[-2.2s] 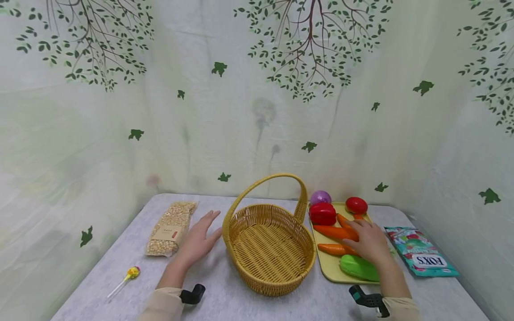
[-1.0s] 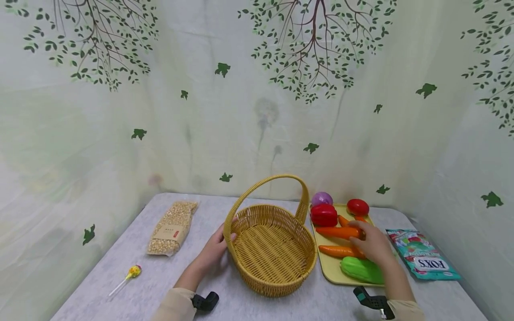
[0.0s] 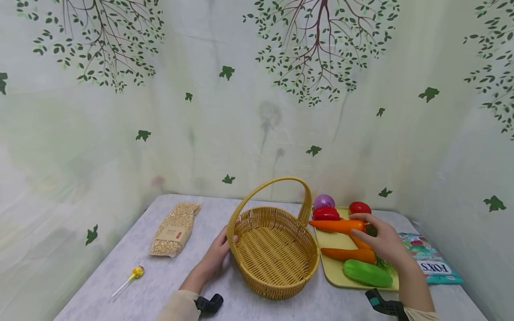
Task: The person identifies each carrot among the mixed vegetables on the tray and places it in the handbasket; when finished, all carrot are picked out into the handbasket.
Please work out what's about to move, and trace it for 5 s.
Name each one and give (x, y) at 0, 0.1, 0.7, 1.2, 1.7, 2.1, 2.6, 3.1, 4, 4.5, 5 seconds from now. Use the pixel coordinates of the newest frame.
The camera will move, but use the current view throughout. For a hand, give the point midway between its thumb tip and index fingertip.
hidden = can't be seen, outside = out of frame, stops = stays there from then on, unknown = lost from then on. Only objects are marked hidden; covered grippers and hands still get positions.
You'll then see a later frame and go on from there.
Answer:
dark orange carrot: (339, 226) (336, 227) (301, 234) (285, 237) (276, 242) (269, 246) (260, 249) (259, 254) stops
right hand: (341, 223) (338, 224) (303, 230) (288, 235) (277, 240) (270, 245) (262, 253) (258, 259) (259, 261) (263, 250) (266, 244)

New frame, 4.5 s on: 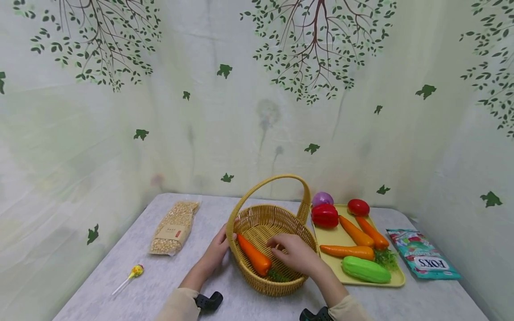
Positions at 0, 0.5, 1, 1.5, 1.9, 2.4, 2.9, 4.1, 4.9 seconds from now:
orange carrot with leafy top: (349, 252) (349, 252) (349, 252) (349, 252) (349, 252) (349, 252) (349, 252) (345, 248) (344, 242)
right hand: (262, 248) (265, 242) (284, 231) (308, 229) (323, 231) (336, 237) (343, 243) (340, 248) (338, 244)

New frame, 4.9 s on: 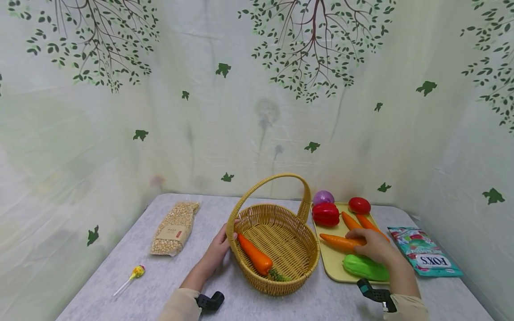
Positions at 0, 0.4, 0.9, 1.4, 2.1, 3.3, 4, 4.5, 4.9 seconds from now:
orange carrot with leafy top: (345, 243) (346, 249) (344, 246) (343, 246) (342, 236) (339, 228) (329, 234) (316, 235) (303, 237)
right hand: (340, 243) (342, 237) (339, 247) (336, 247) (338, 237) (333, 231) (325, 234) (311, 239) (301, 242)

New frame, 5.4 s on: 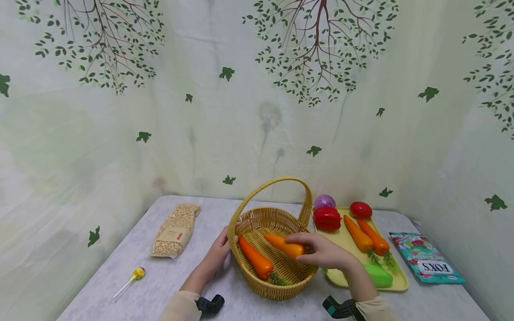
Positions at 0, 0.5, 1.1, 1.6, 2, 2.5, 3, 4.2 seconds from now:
orange carrot with leafy top: (285, 245) (277, 249) (268, 249) stops
right hand: (282, 249) (272, 251) (264, 255) (263, 256) (262, 257) (266, 246) (270, 236) (315, 216)

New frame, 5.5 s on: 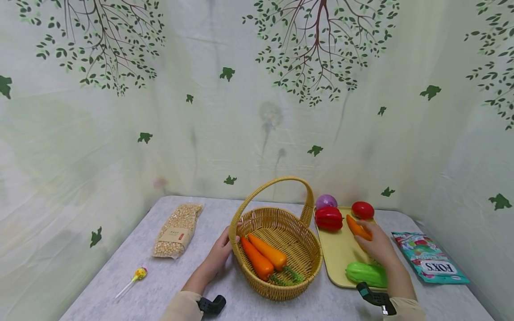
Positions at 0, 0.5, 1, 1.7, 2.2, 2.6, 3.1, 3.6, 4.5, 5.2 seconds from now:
orange carrot with leafy top: (359, 230) (360, 234) (356, 235) (354, 235) (354, 228) (355, 222) (352, 216) (346, 223) (337, 234) (314, 236)
right hand: (348, 229) (349, 234) (345, 240) (343, 240) (343, 235) (343, 226) (342, 222) (342, 226) (339, 234) (315, 238)

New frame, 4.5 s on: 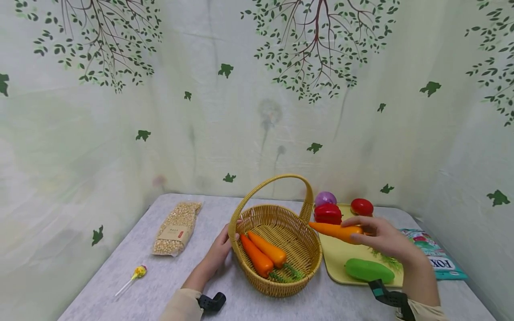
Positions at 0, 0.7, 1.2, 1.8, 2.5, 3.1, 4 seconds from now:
orange carrot with leafy top: (337, 232) (315, 234) (304, 235) (292, 239) (285, 241) (278, 241) (271, 240)
right hand: (338, 232) (314, 236) (304, 237) (291, 240) (283, 242) (278, 242) (270, 245)

